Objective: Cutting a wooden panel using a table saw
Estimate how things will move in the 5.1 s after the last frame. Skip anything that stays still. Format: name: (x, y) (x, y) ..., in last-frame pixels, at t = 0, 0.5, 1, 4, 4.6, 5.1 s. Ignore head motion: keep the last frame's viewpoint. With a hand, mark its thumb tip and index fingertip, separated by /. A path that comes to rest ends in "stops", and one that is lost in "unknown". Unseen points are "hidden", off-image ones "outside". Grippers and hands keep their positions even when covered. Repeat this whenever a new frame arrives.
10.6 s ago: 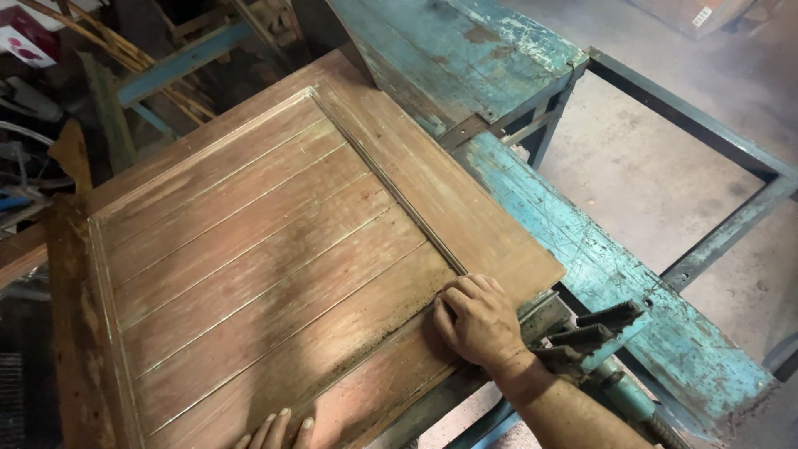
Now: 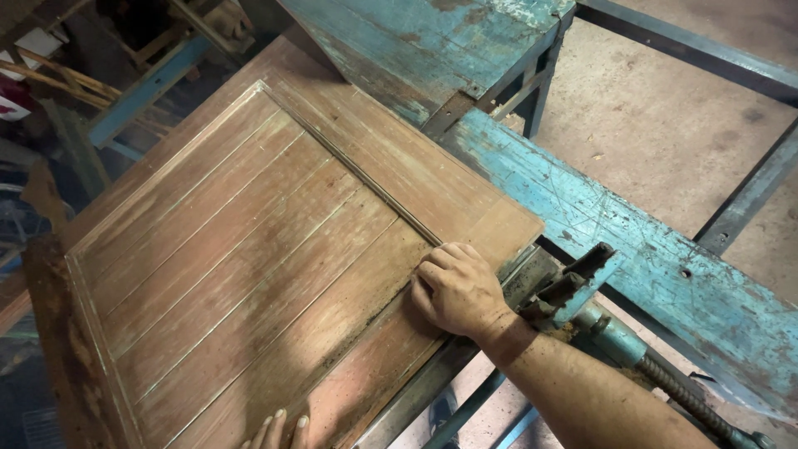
right hand: (411, 273)/(421, 276) (412, 271)/(423, 276) (410, 270)/(420, 274) (404, 265)/(412, 267) stops

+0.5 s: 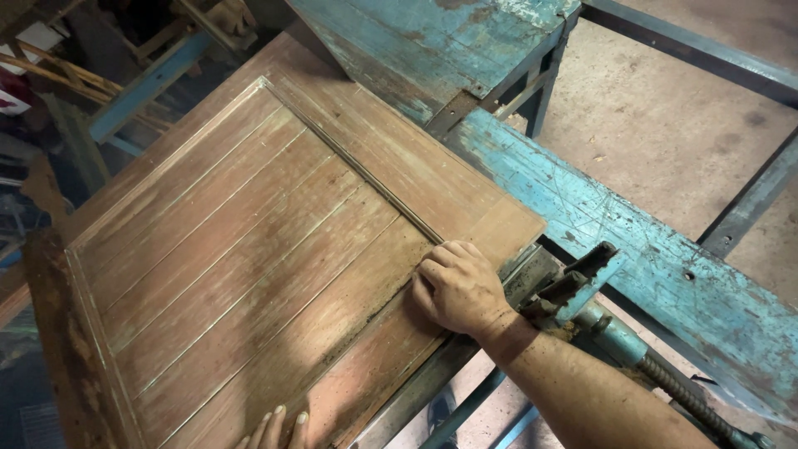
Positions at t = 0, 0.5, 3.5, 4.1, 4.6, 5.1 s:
right hand: (413, 270)/(424, 275) (412, 269)/(422, 273) (406, 264)/(414, 266) (404, 262)/(411, 265) stops

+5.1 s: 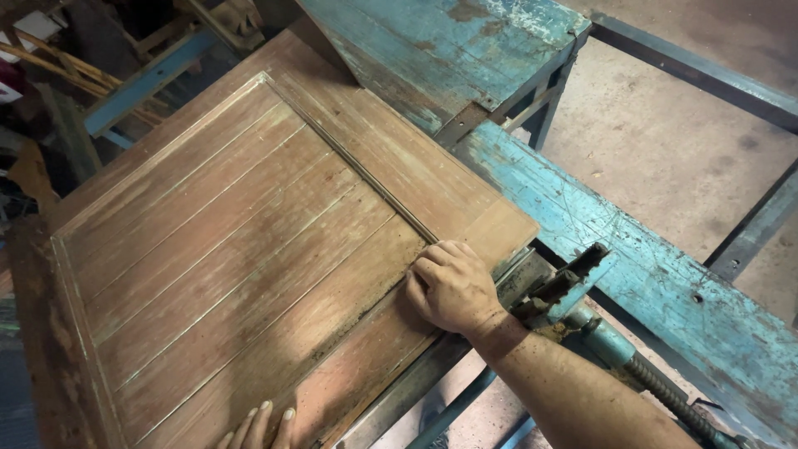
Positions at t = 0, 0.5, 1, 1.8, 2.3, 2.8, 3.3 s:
left hand: (287, 437)/(288, 414) (287, 431)/(288, 412) (288, 436)/(287, 412) (284, 430)/(285, 409) (282, 428)/(284, 408) stops

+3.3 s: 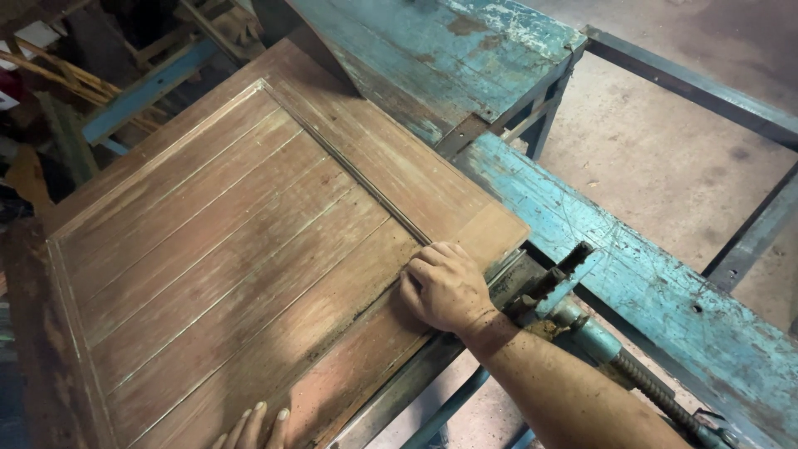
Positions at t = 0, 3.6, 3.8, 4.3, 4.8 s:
wooden panel door: (253, 252) (247, 240) stops
right hand: (401, 270)/(414, 278) (389, 265)/(405, 268) (387, 265)/(404, 267) (386, 263)/(402, 268) (392, 259)/(406, 267)

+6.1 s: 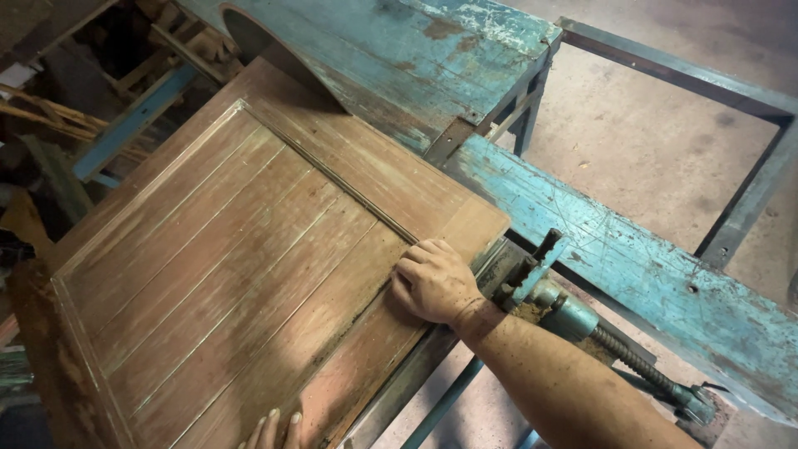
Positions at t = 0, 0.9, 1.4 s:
wooden panel door: (247, 268) (441, 220) (427, 224)
right hand: (391, 272)/(401, 275) (701, 340)/(698, 341) (675, 332)/(676, 357)

